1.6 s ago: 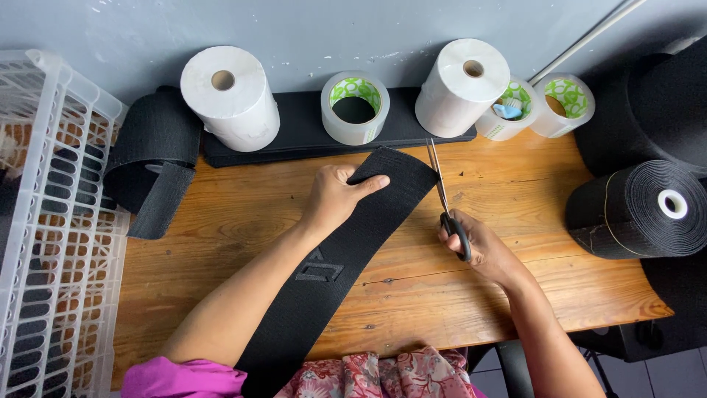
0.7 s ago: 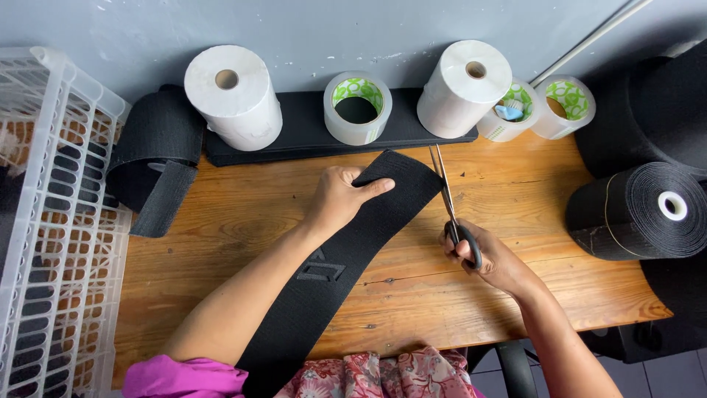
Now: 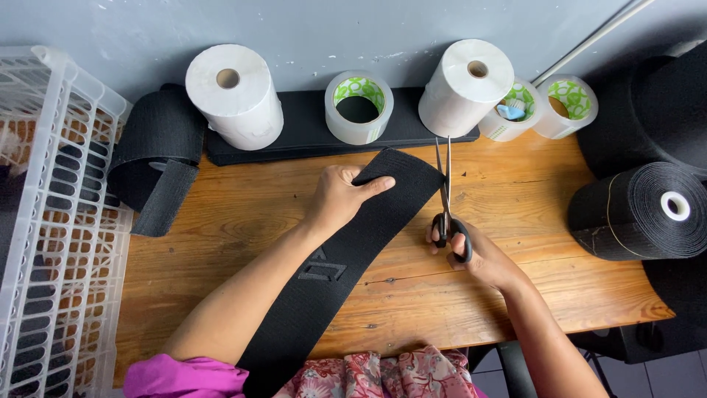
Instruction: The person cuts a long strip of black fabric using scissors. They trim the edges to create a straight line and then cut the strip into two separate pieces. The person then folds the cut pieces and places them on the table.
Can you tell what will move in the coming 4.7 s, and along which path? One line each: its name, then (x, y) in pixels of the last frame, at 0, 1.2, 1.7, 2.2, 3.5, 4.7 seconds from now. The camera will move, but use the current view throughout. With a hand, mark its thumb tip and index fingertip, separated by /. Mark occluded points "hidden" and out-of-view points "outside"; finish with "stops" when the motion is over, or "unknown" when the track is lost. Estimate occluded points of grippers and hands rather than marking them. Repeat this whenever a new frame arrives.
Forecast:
black-handled scissors: (447, 210) (453, 214) (480, 226) (478, 188) (447, 179) (491, 176)
left hand: (380, 181)/(375, 185) (387, 181)/(372, 195) (381, 185)/(376, 184) (386, 181)/(362, 199) (397, 192)/(362, 200) (393, 191)/(348, 194)
right hand: (458, 236)/(432, 237) (448, 245)/(447, 249) (474, 258)/(483, 257) (470, 212)/(472, 215) (461, 229)/(470, 178) (526, 223)/(466, 196)

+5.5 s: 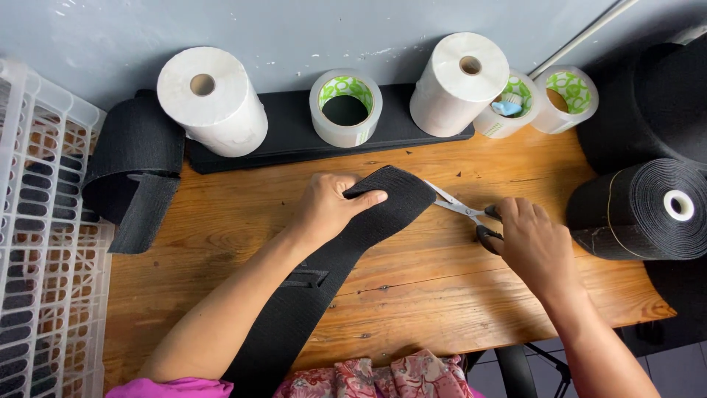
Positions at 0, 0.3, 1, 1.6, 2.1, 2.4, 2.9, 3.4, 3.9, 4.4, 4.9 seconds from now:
black-handled scissors: (471, 213) (468, 215) (460, 209) (470, 211) (519, 196) (481, 196) (460, 182) (446, 187) stops
left hand: (383, 193)/(337, 198) (382, 190)/(371, 200) (375, 193)/(368, 202) (381, 195)/(365, 207) (388, 198)/(345, 206) (390, 199)/(342, 202) (390, 200)/(346, 206) (392, 204)/(343, 205) (393, 205)/(346, 208) (393, 206)/(347, 208) (385, 205)/(367, 219)
right hand: (484, 237)/(505, 214) (488, 235)/(491, 225) (461, 187)/(469, 180) (486, 242)/(499, 218) (510, 234)/(499, 218) (477, 231)/(477, 213) (470, 234)/(474, 193) (455, 235)/(469, 199) (452, 232)/(468, 197) (450, 228)/(469, 197) (445, 225)/(465, 190)

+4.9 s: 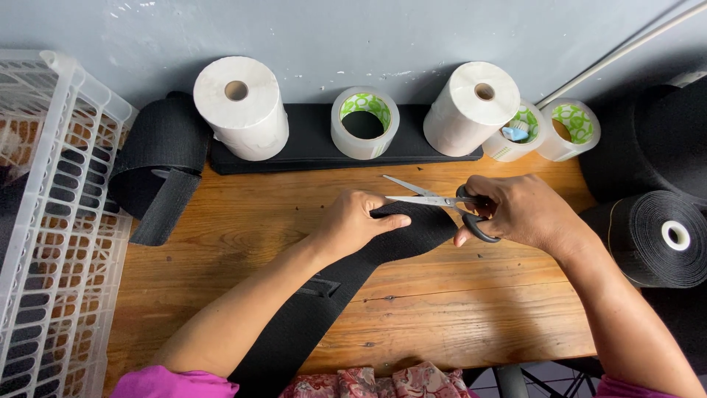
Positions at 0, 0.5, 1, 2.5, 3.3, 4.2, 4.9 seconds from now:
black-handled scissors: (453, 202) (455, 204) (458, 207) (451, 206) (456, 209) (462, 211) (526, 242)
left hand: (398, 217)/(379, 228) (398, 218)/(391, 220) (409, 220)/(363, 216) (403, 221)/(385, 225) (409, 222)/(367, 223) (410, 223)/(381, 228) (399, 207)/(388, 215)
right hand: (455, 240)/(475, 208) (457, 241)/(482, 209) (464, 244)/(494, 215) (452, 243)/(474, 208) (458, 242)/(490, 211) (474, 235)/(509, 207) (516, 272)/(546, 266)

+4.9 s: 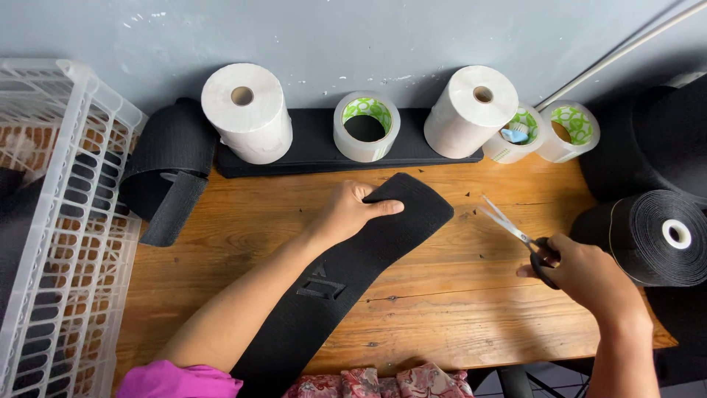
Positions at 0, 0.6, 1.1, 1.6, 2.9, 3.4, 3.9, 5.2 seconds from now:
black-handled scissors: (527, 241) (500, 234) (502, 233) (524, 267) stops
stiff black strip with logo cutout: (323, 284) (355, 293) (379, 365) hidden hidden (208, 272) (350, 316) (166, 147)
flexible black fabric strip: hidden hidden (353, 323) (359, 315) (445, 247) (435, 247) (371, 259) (404, 202)
left hand: (401, 207)/(390, 216) (389, 146)/(388, 143) (376, 84)/(377, 74) (379, 86)/(369, 75) unknown
right hand: (518, 272)/(548, 265) (508, 257)/(526, 245) (508, 233)/(513, 228) (380, 242)/(370, 236) (471, 208)/(460, 193) (458, 213)/(441, 196) (384, 222)/(368, 190) (418, 191)/(415, 156)

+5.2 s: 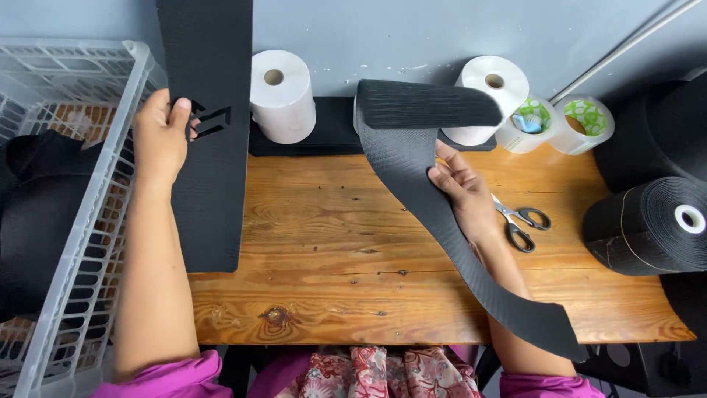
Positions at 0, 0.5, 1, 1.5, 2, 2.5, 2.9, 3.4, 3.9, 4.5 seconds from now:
stiff black strip with logo cutout: (208, 119) (203, 132) (211, 136) (214, 140) (224, 145) (227, 147) (208, 152) (158, 257) stops
flexible black fabric strip: (418, 182) (423, 204) (431, 179) (461, 178) (448, 182) (472, 181) (503, 184) (359, 197) (130, 69) (8, 163)
left hand: (184, 100)/(190, 99) (174, 121)/(145, 86) (182, 125)/(176, 98) (199, 123)/(182, 98) (203, 125)/(186, 97) (210, 130)/(191, 100) (205, 130)/(172, 96) (300, 187)/(317, 130) (147, 132)/(145, 106) (112, 111)/(66, 81)
right hand: (431, 171)/(429, 140) (430, 183)/(430, 175) (455, 154)/(448, 136) (494, 141)/(511, 112) (490, 138)/(506, 114) (524, 139)/(541, 121) (551, 148)/(564, 132) (430, 170)/(431, 144) (429, 184)/(426, 144) (399, 195)/(388, 173)

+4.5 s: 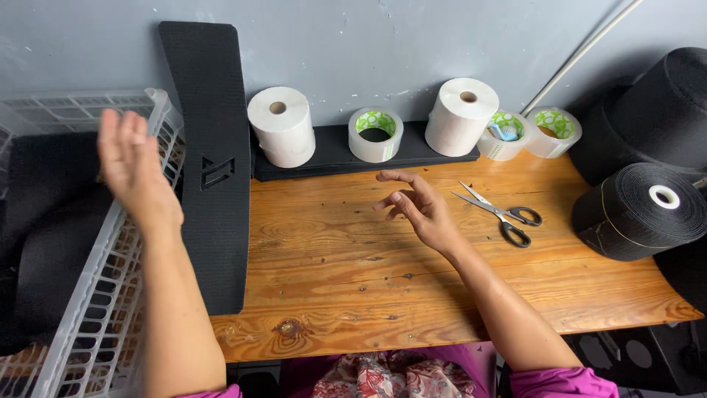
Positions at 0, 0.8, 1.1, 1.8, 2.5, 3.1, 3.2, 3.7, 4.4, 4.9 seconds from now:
stiff black strip with logo cutout: (217, 172) (218, 180) (225, 178) (432, 197) (556, 204) (509, 221) (504, 223) (495, 224) stops
small roll of black fabric: hidden hidden hidden (228, 152) (230, 170) (245, 205) (250, 203) (273, 221) (358, 201) (338, 233)
left hand: (144, 138)/(108, 115) (213, 157)/(185, 142) (196, 141)/(173, 127) (241, 177)/(204, 136) (233, 194)/(202, 155) (232, 240)/(214, 199) (240, 244)/(223, 202) (301, 257)/(258, 205) (372, 227)/(365, 162) (322, 207)/(351, 185)
right hand: (395, 194)/(383, 178) (384, 201)/(371, 189) (388, 196)/(377, 175) (470, 154)/(479, 125) (588, 184)/(588, 151) (536, 202)/(554, 176) (523, 209)/(535, 183) (343, 275)/(329, 222) (405, 196)/(389, 206) (410, 207)/(412, 178)

